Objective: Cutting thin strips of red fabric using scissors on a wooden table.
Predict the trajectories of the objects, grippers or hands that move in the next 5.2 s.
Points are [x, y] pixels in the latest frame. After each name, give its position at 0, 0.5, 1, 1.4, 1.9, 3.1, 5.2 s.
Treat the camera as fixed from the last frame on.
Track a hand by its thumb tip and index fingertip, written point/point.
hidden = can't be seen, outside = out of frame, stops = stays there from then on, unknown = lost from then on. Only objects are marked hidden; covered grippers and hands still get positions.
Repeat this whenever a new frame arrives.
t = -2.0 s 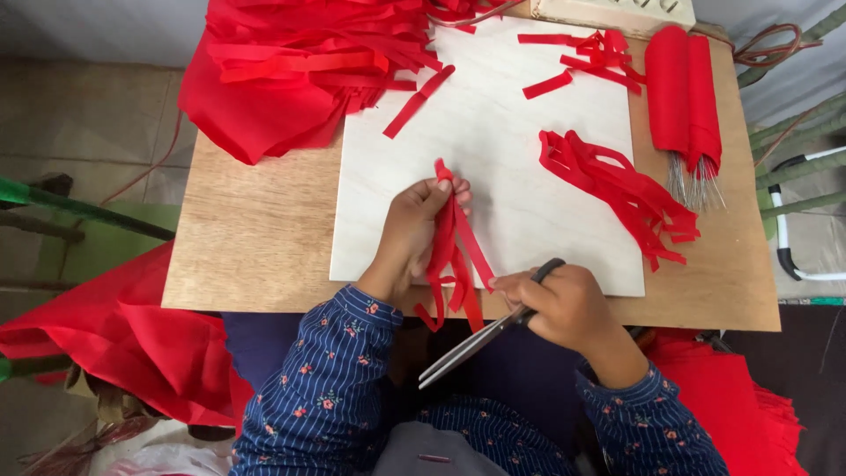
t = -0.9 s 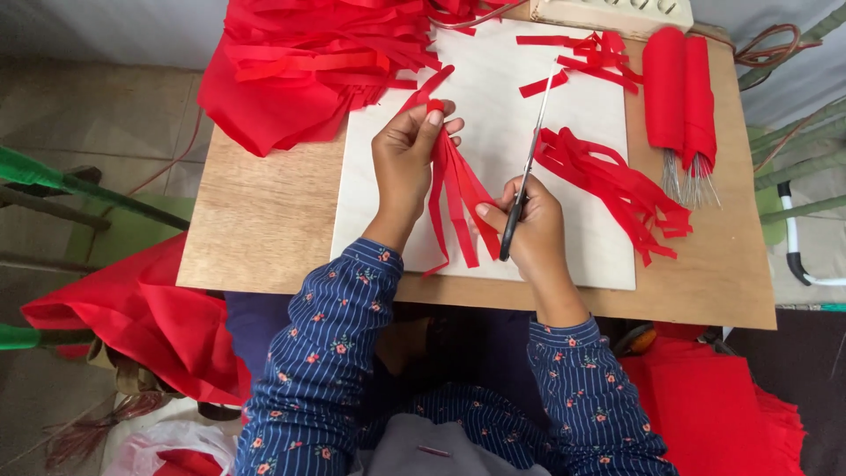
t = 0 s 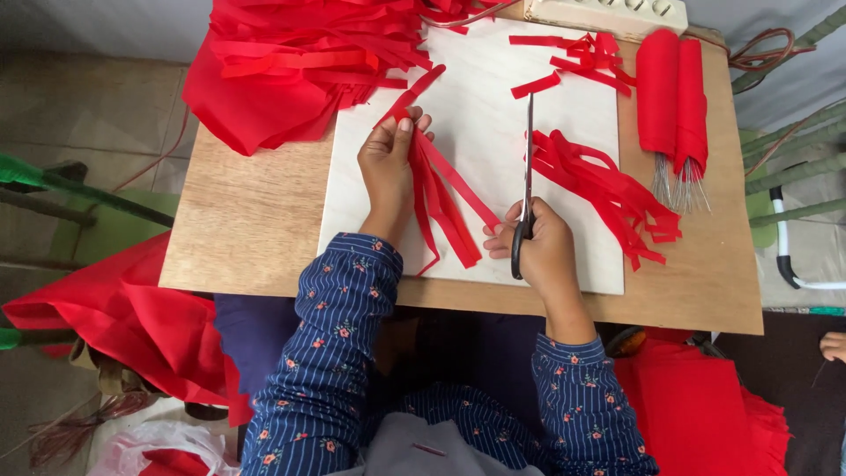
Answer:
black-handled metal scissors: [527, 188] [565, 179] [545, 142] [662, 94] [534, 19] [447, 133] [389, 257]
single red fabric strip: [459, 182] [476, 184] [494, 185] [590, 149] [488, 88] stops
left hand: [408, 122]/[413, 110] [438, 119]/[443, 106] [429, 116]/[433, 110] [414, 123]/[417, 122] [412, 136]/[406, 119] [436, 290]/[411, 234] unknown
right hand: [499, 229]/[507, 220] [519, 213]/[539, 205] [494, 179]/[522, 177] [590, 111]/[624, 106] [495, 51]/[509, 40] [454, 170]/[463, 166] [414, 290]/[408, 255]

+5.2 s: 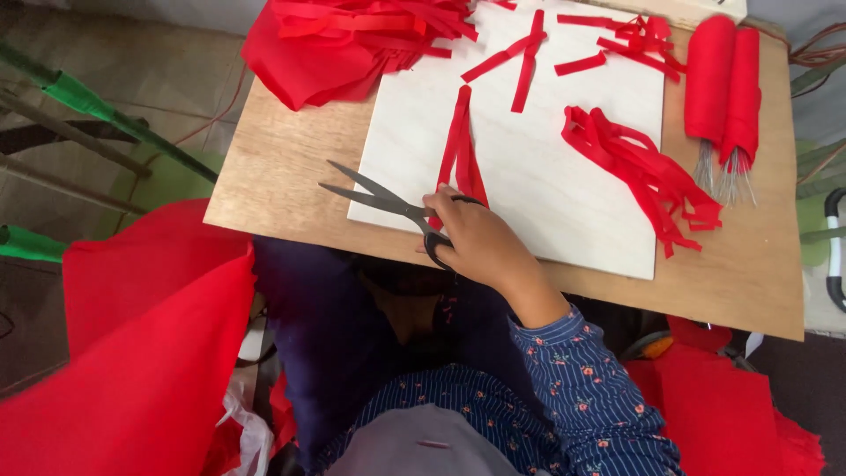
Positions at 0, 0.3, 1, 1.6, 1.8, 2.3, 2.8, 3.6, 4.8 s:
black-handled metal scissors: [411, 212] [461, 187] [578, 294] [630, 226] [626, 204] [582, 211] [592, 241] [518, 213] [544, 225]
large creased red fabric sheet: hidden hidden [299, 296] [348, 288] [340, 292] [284, 356] [332, 334] [301, 294] [314, 289]
right hand: [432, 247]/[429, 211] [481, 232]/[478, 190] [495, 350]/[524, 292] [550, 228]/[586, 218] [551, 211]/[587, 205] [511, 237]/[535, 232] [528, 263]/[552, 256] [483, 249]/[497, 232] [511, 253]/[528, 242]

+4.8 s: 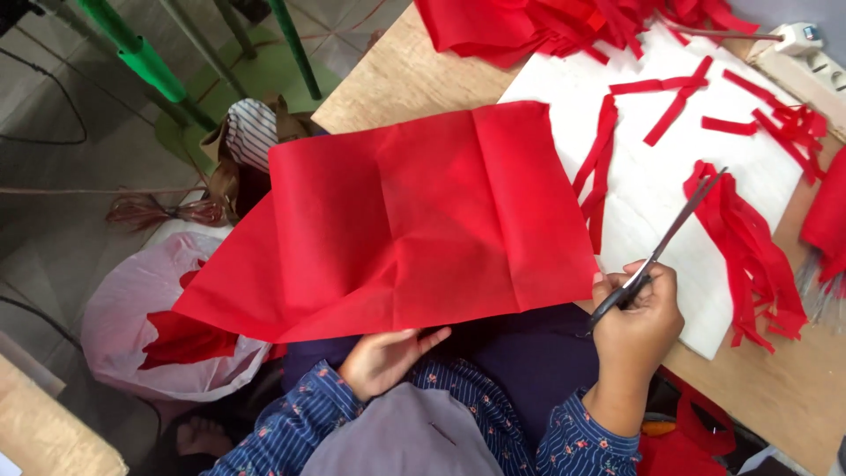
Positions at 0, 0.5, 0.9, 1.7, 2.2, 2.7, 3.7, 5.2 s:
black-handled metal scissors: [650, 260] [643, 268] [639, 272] [559, 398] [477, 364] [461, 359] [458, 351] [458, 349]
large creased red fabric sheet: [403, 225] [413, 195] [410, 210] [410, 219] [412, 215] [410, 216] [410, 215] [406, 221]
left hand: [418, 332]/[423, 305] [391, 260]/[386, 235] [395, 288]/[400, 271] [424, 302]/[422, 287] [436, 305]/[436, 299] [439, 305]/[442, 300] [442, 306]/[448, 300] [441, 308]/[454, 344]
right hand: [599, 274]/[626, 270] [597, 283]/[621, 279] [595, 286]/[618, 282] [548, 451]/[527, 419] [458, 396]/[462, 387] [436, 385]/[445, 374] stops

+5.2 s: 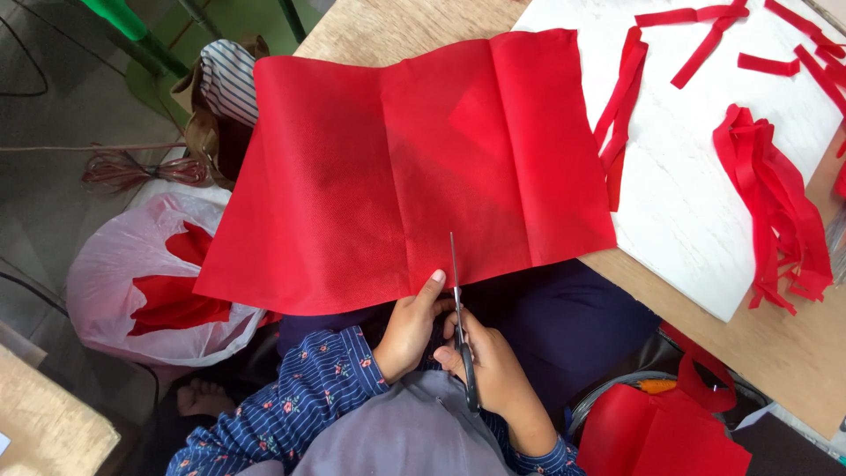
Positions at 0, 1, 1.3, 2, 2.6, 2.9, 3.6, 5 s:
black-handled metal scissors: [459, 315] [457, 311] [458, 310] [453, 307] [456, 304] [454, 304] [456, 296] [466, 285]
large creased red fabric sheet: [403, 178] [404, 178] [403, 178] [399, 176] [399, 177] [398, 177] [398, 175] [427, 175]
left hand: [441, 272]/[455, 310] [438, 274]/[463, 292] [441, 275]/[463, 291] [434, 276]/[454, 285] [436, 277]/[455, 290] [436, 276]/[454, 296] [439, 274]/[451, 314] [394, 71]/[367, 66]
right hand: [433, 350]/[444, 339] [435, 349]/[449, 345] [436, 348]/[449, 348] [433, 344]/[450, 348] [433, 341]/[449, 346] [434, 339]/[451, 345] [435, 327]/[451, 332] [446, 317]/[466, 319]

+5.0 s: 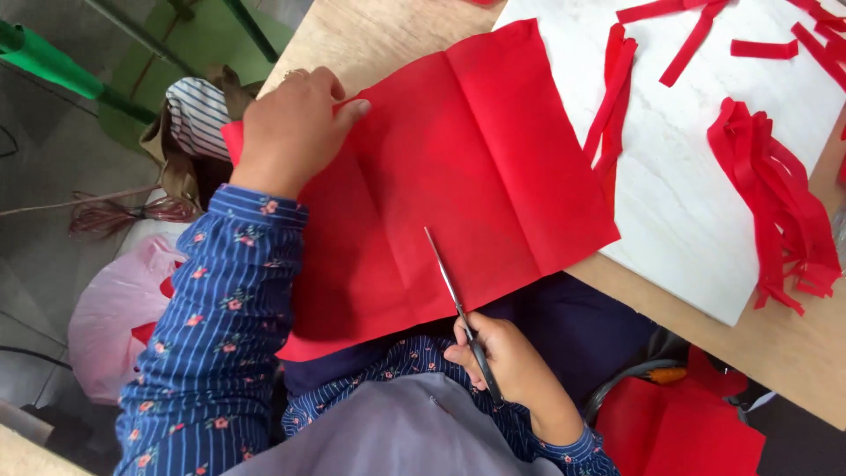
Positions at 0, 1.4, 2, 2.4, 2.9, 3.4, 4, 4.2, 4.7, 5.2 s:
black-handled metal scissors: [461, 313] [478, 309] [469, 309] [468, 309] [468, 300] [467, 293] [469, 293] [471, 294] [470, 296] [477, 287]
large creased red fabric sheet: [410, 205] [422, 182] [417, 170] [407, 172] [406, 172] [406, 175] [406, 176] [406, 176] [404, 179] [400, 182]
left hand: [363, 103]/[335, 98] [400, 52]/[398, 55] [381, 60]/[381, 59] [371, 60]/[371, 59] [374, 62]/[375, 61] stops
right hand: [444, 349]/[464, 350] [456, 348]/[475, 346] [447, 344]/[465, 341] [444, 344]/[463, 341] [448, 342]/[467, 339] [445, 331]/[464, 333] [446, 331]/[465, 332] [449, 335]/[455, 326] [453, 332]/[463, 347] [461, 324]/[458, 297]

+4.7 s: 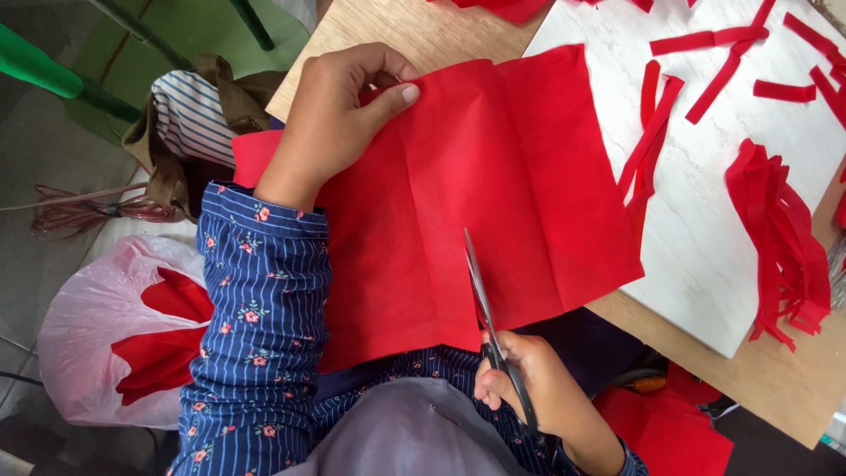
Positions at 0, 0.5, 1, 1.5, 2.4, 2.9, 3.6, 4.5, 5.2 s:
black-handled metal scissors: [490, 331] [495, 318] [476, 294] [474, 287] [477, 288] [480, 291] [479, 275] [470, 257] [469, 247]
left hand: [413, 87]/[417, 87] [413, 89]/[415, 88] [409, 88]/[411, 86] [406, 88]/[409, 86] [400, 86]/[403, 86] [413, 128]/[411, 103] [414, 132]/[415, 104] [416, 134]/[419, 96] [422, 138]/[427, 97]
right hand: [475, 369]/[482, 381] [479, 358]/[473, 325] [455, 331]/[456, 324] [453, 325]/[452, 321] [456, 330]/[463, 331] [461, 331]/[469, 332] [458, 316]/[455, 297] [444, 296]/[448, 288] [446, 287]/[450, 279]

